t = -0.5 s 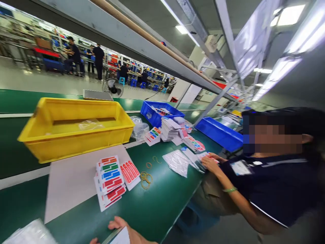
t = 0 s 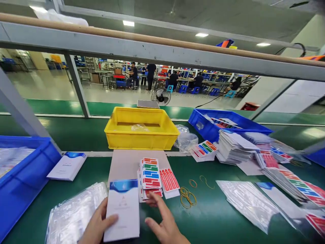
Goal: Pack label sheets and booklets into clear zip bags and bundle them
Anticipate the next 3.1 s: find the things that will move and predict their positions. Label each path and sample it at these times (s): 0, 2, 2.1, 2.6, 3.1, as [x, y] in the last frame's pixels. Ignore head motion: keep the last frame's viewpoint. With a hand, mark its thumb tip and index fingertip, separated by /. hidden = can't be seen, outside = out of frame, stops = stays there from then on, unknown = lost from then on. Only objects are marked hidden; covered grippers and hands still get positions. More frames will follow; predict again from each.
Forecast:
stack of white and blue booklets: [123, 210] [121, 182] stops
stack of multicolored label sheets: [150, 178] outside outside [145, 237] [146, 238]
left hand: [119, 213]/[120, 198] outside outside outside/[124, 213] outside/[135, 224]
right hand: [147, 220]/[149, 193] outside/[139, 219] outside/[146, 224] outside/[158, 203] outside/[154, 205]

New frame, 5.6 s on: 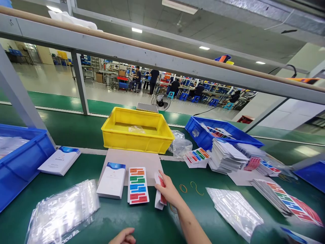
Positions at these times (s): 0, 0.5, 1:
stack of red label sheets: [160, 190] [147, 235] [142, 236]
right hand: [157, 184]/[159, 171] [149, 238]/[151, 208] [145, 241]/[148, 211]

